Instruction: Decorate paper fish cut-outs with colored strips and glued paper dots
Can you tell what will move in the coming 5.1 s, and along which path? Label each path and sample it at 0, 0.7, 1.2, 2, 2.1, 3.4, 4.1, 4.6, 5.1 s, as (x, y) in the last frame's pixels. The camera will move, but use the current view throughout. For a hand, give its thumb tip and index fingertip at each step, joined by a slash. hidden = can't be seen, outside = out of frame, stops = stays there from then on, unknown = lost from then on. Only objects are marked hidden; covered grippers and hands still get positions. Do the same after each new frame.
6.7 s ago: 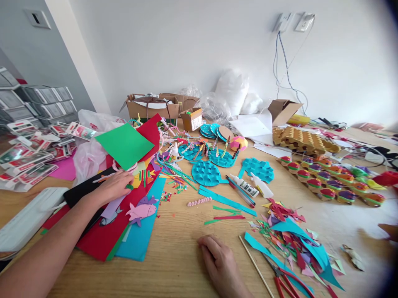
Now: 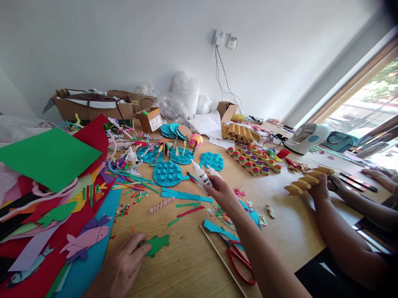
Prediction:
green paper fish cut-out: (157, 244) (154, 255) (154, 251) (154, 247) (155, 248) (151, 252) (150, 254) (151, 253) (154, 250)
white glue bottle with printed label: (201, 175) (165, 228) (178, 225) (168, 220) (168, 220) (161, 233) (159, 236) (162, 233) (166, 227)
left hand: (140, 254)/(153, 250) (159, 226)/(165, 220) (152, 242)/(161, 245) (136, 253)/(148, 257) (136, 252)/(147, 256) (139, 256)/(151, 254) (142, 257)/(151, 256) stops
right hand: (204, 185)/(202, 179) (184, 231)/(173, 227) (170, 236)/(173, 216) (158, 233)/(159, 220) (159, 233)/(159, 221) (149, 252)/(156, 241) (147, 254)/(153, 245) (146, 253)/(154, 244) (152, 241)/(158, 230)

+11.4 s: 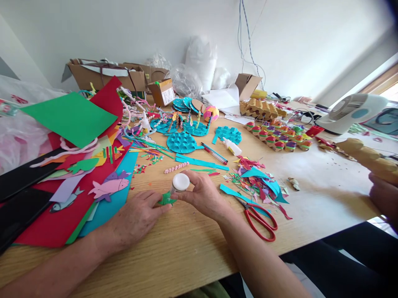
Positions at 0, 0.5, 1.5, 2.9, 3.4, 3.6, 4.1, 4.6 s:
right hand: (169, 195)/(176, 191) (168, 197)/(175, 193) (173, 191)/(178, 186) (164, 193)/(167, 182) (162, 195)/(164, 182) (162, 194)/(164, 182) (162, 194)/(164, 182) (163, 199)/(169, 192)

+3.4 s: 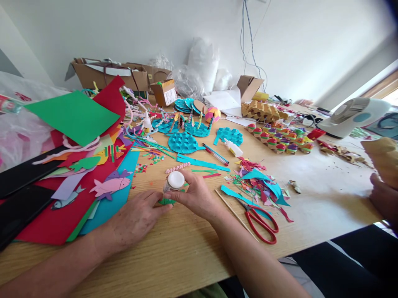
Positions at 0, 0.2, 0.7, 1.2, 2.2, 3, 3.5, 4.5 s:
white glue bottle with printed label: (174, 182) (176, 180) (174, 182) (173, 185) (177, 185) (183, 181) (179, 184) (182, 179)
right hand: (163, 195)/(165, 182) (164, 193)/(166, 182) (164, 193)/(165, 182) (164, 199)/(170, 192) (168, 197)/(174, 191) (174, 192)/(178, 186) (170, 197)/(176, 192) (172, 191)/(175, 185)

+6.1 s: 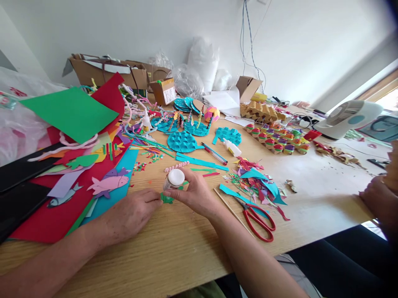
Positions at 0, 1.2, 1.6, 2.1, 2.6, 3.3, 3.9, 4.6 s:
white glue bottle with printed label: (174, 180) (172, 186) (175, 183) (173, 186) (174, 185) (175, 186) (183, 179) (179, 182)
left hand: (155, 206)/(166, 208) (155, 207)/(165, 207) (155, 207)/(166, 207) (154, 207)/(167, 207) (154, 207)/(168, 207) (154, 207)/(165, 210) (153, 207)/(164, 210) (162, 219)/(169, 213)
right hand: (163, 192)/(164, 181) (161, 199)/(169, 192) (163, 197)/(169, 190) (161, 201)/(167, 192) (163, 200)/(169, 193) (164, 202)/(169, 193) (173, 191)/(178, 187) (168, 197)/(174, 192)

